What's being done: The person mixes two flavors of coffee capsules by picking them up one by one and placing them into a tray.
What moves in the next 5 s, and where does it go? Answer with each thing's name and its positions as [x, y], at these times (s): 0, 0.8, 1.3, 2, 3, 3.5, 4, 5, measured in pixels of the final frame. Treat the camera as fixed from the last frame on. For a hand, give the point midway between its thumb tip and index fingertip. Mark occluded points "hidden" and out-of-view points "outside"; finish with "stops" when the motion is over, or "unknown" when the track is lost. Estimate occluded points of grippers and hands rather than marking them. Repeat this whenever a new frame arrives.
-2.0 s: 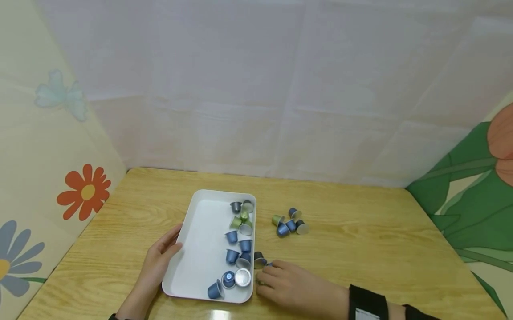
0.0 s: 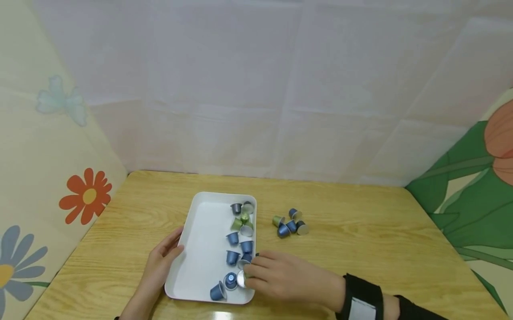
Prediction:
right hand: [261, 285] [251, 269] [247, 266] [245, 267] [250, 265] [260, 267] [273, 270] [281, 273]

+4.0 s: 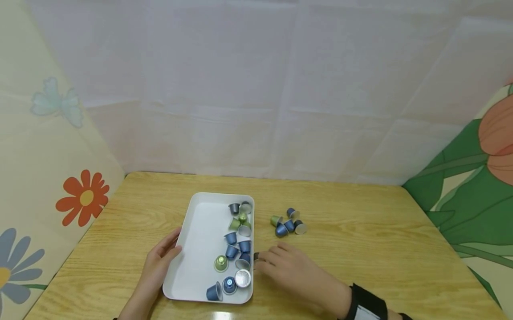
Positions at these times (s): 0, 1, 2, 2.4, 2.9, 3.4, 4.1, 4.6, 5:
blue coffee capsule: hidden [270, 271] hidden hidden [274, 257] [272, 249] [260, 241] [240, 249] [231, 255]
right hand: [272, 269] [279, 272] [279, 274] [279, 274] [279, 260] [277, 251] [264, 244] [247, 252] [240, 260]

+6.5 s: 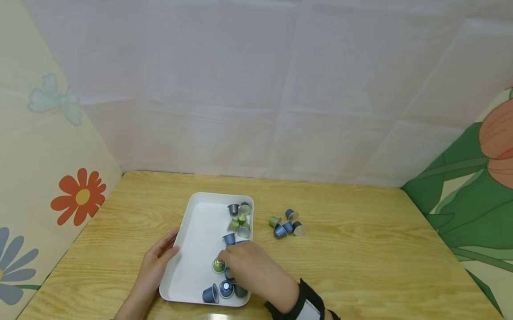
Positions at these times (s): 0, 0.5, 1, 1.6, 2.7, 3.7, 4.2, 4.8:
dark gray coffee capsule: [256, 260] [256, 260] [256, 260] [256, 260] [259, 247] [254, 230] [241, 236] [228, 255]
right hand: [235, 272] [247, 252] [264, 251] [263, 261] [271, 254] [265, 232] [251, 239] [239, 258]

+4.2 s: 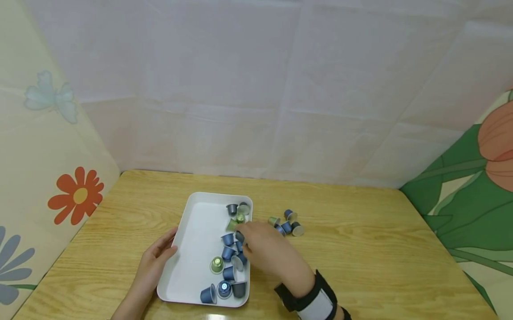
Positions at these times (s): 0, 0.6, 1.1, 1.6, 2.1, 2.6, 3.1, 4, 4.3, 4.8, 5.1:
dark gray coffee capsule: [240, 236] [227, 255] [225, 260] stops
right hand: [249, 239] [237, 258] [237, 262] [236, 260] [242, 252] [263, 234] [279, 227] [299, 223] [301, 225] [301, 230] [301, 231]

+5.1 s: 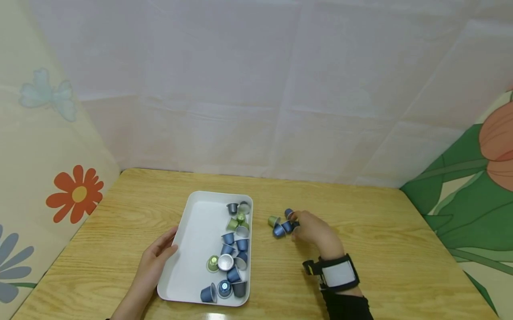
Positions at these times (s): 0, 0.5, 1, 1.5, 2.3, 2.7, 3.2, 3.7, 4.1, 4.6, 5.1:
dark gray coffee capsule: [295, 225] [294, 225] [296, 228] [296, 227] [281, 230] [270, 238] [255, 246] [237, 261] [233, 268] [229, 278] [223, 276]
right hand: [302, 230] [304, 231] [305, 234] [302, 231] [289, 238] [276, 240] [262, 250] [248, 264] [241, 274] [241, 280] [239, 279]

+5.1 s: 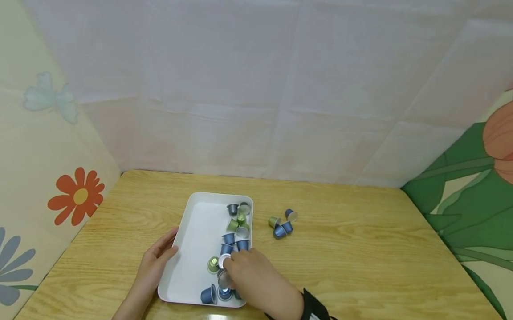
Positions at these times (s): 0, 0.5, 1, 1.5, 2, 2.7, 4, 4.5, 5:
blue coffee capsule: [279, 232] [279, 232] [279, 232] hidden hidden hidden [272, 234] [270, 231] [265, 231]
right hand: [239, 280] [233, 267] [245, 246] [267, 234] [275, 232] [278, 233] [280, 238] [279, 235] [272, 233]

